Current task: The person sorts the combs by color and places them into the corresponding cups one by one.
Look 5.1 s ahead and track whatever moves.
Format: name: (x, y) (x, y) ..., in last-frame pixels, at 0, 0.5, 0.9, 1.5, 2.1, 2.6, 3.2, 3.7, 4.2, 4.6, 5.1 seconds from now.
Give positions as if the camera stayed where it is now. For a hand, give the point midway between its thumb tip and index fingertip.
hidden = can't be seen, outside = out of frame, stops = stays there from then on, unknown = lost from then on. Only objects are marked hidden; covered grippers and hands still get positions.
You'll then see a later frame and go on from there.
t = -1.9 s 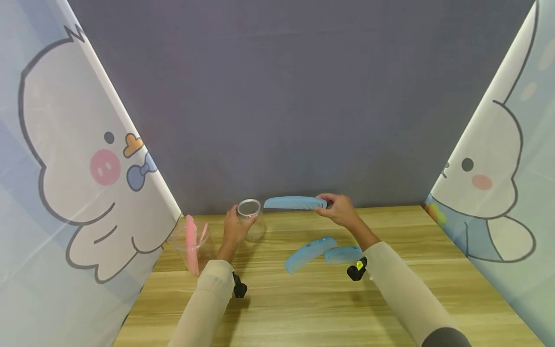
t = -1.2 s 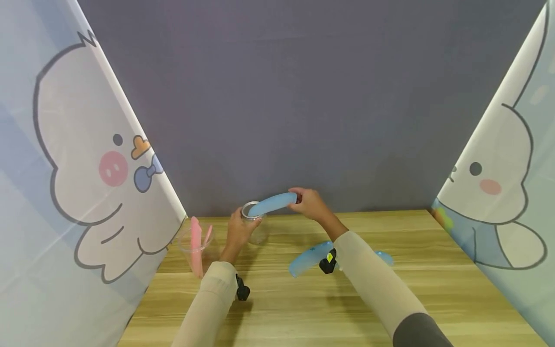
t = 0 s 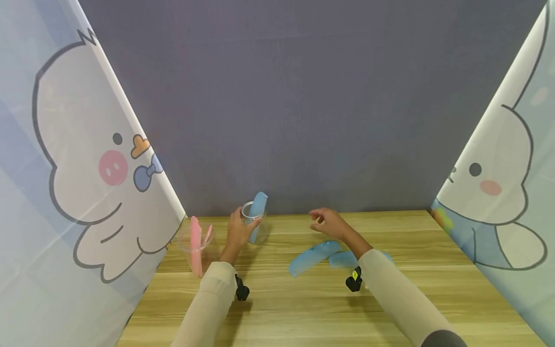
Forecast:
light blue plastic comb: (313, 255) (313, 255) (313, 256) (312, 252) (313, 252) (313, 251) (314, 243) (307, 217) (291, 204) (280, 202) (273, 197)
right hand: (310, 223) (323, 246) (328, 252) (329, 254) (334, 256) (335, 256) (336, 247) (330, 223) (313, 209) (298, 204) (287, 188)

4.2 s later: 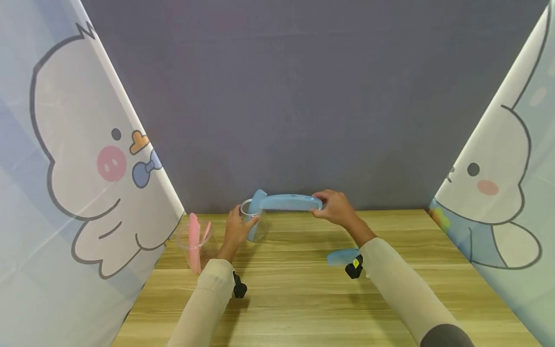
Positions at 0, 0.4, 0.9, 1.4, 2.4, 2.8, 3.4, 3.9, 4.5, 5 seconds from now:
light blue plastic comb: (290, 202) (279, 200) (272, 195) (254, 208) stops
light blue plastic comb: (350, 255) (350, 255) (350, 255) (350, 255) (350, 255) (350, 255) (350, 255) (365, 255) stops
right hand: (312, 207) (297, 202) (286, 186) (269, 191) (320, 223) (342, 242) (371, 262) (385, 264) (385, 263) (387, 257)

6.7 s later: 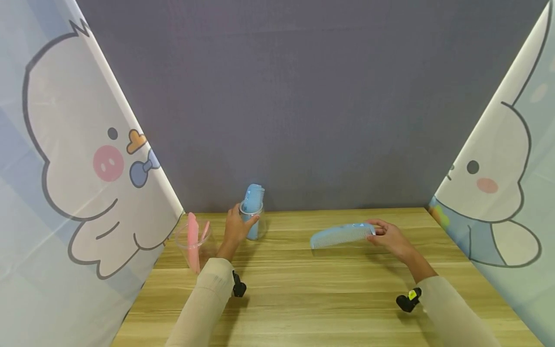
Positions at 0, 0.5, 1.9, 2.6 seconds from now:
light blue plastic comb: (343, 234) (322, 215) (270, 191) (257, 195)
right hand: (370, 233) (347, 214) (287, 184) (271, 181)

